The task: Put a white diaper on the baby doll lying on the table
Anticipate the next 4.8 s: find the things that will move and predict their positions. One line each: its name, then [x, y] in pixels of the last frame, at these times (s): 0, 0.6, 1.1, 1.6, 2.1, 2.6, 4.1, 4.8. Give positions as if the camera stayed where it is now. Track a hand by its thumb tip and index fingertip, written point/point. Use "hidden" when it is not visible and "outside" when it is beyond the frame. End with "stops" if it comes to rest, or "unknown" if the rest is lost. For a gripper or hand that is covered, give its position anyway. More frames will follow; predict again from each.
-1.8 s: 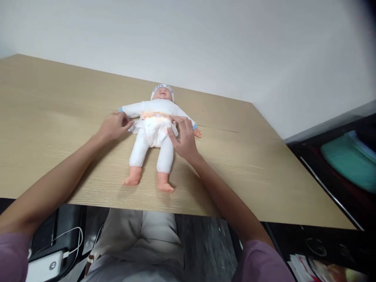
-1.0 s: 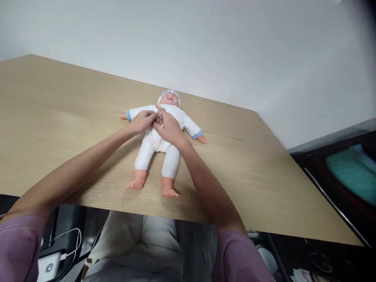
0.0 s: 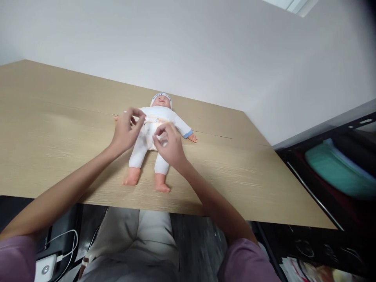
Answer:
baby doll in white outfit: [154, 129] [157, 130] [157, 131] [157, 131] [157, 131] [157, 132] [160, 137] outside
white diaper with orange waistband: [153, 132] [157, 135] [157, 136] [157, 136] [157, 137] [156, 137] [161, 142] outside
left hand: [145, 118]/[144, 120] [153, 149]/[142, 148] [150, 147]/[145, 148] [151, 147]/[142, 138] [153, 148]/[147, 142] [153, 144]/[148, 143] [143, 122]/[135, 120] outside
right hand: [158, 136]/[156, 135] [155, 151]/[157, 153] [149, 156]/[155, 149] [158, 150]/[165, 147] [158, 149]/[160, 149] [161, 145]/[164, 149] [176, 126]/[180, 127] [158, 247]/[153, 228]

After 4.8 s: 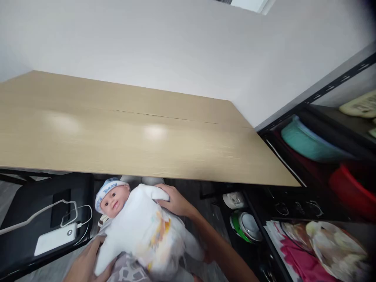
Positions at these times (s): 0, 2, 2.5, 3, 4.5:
baby doll in white outfit: [147, 231] [144, 235] [140, 227] [137, 233] [150, 244]
white diaper with orange waistband: [160, 244] [188, 260] [163, 213] [147, 182] hidden
left hand: [112, 263]/[113, 245] [171, 237]/[173, 226] [169, 222]/[171, 210] [165, 256]/[171, 238] [101, 236]/[97, 214]
right hand: [155, 201]/[150, 191] [177, 245]/[180, 256] unknown

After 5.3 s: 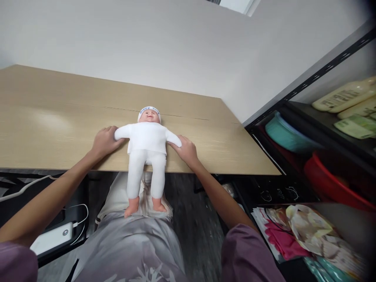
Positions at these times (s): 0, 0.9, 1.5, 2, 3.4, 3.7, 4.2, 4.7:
baby doll in white outfit: [147, 150] [145, 119] [146, 112] [146, 109] [144, 107] stops
white diaper with orange waistband: [147, 202] [147, 202] [147, 202] [147, 202] [147, 202] [149, 198] [147, 208] [143, 193]
left hand: [124, 138]/[118, 133] [127, 111]/[121, 107] [122, 107]/[115, 103] [120, 106]/[116, 101] [135, 194]/[139, 197] [151, 185]/[148, 189] [143, 215]/[137, 215] [137, 189]/[134, 186]
right hand: [169, 142]/[175, 140] [161, 114]/[167, 115] [170, 115]/[172, 111] [169, 113]/[172, 108] [168, 199]/[167, 193] [153, 186]/[154, 189] [156, 214]/[158, 213] [147, 193]/[149, 186]

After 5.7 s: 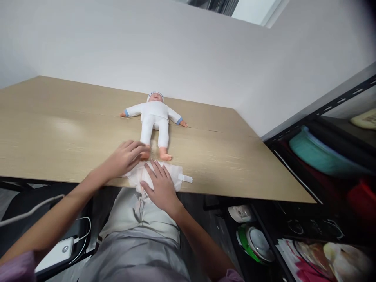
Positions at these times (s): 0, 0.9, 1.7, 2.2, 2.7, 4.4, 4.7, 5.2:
baby doll in white outfit: [154, 118] [156, 115] [153, 111] [156, 117] [154, 120] [153, 132] stops
white diaper with orange waistband: [150, 192] [151, 192] [152, 160] [152, 137] [152, 137] [154, 124] [154, 132] [153, 135]
left hand: [140, 157]/[148, 154] [170, 134]/[175, 129] [167, 120]/[171, 113] [162, 135]/[167, 126] [134, 145]/[143, 141] [152, 112]/[144, 120] unknown
right hand: [141, 181]/[145, 164] [139, 168]/[141, 152] unknown

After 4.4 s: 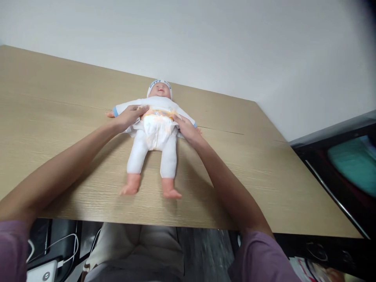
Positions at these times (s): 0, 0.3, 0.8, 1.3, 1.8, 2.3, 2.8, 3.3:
white diaper with orange waistband: [157, 130] [156, 141] [155, 147] [155, 148] [156, 147] [159, 149] [148, 146] [150, 148]

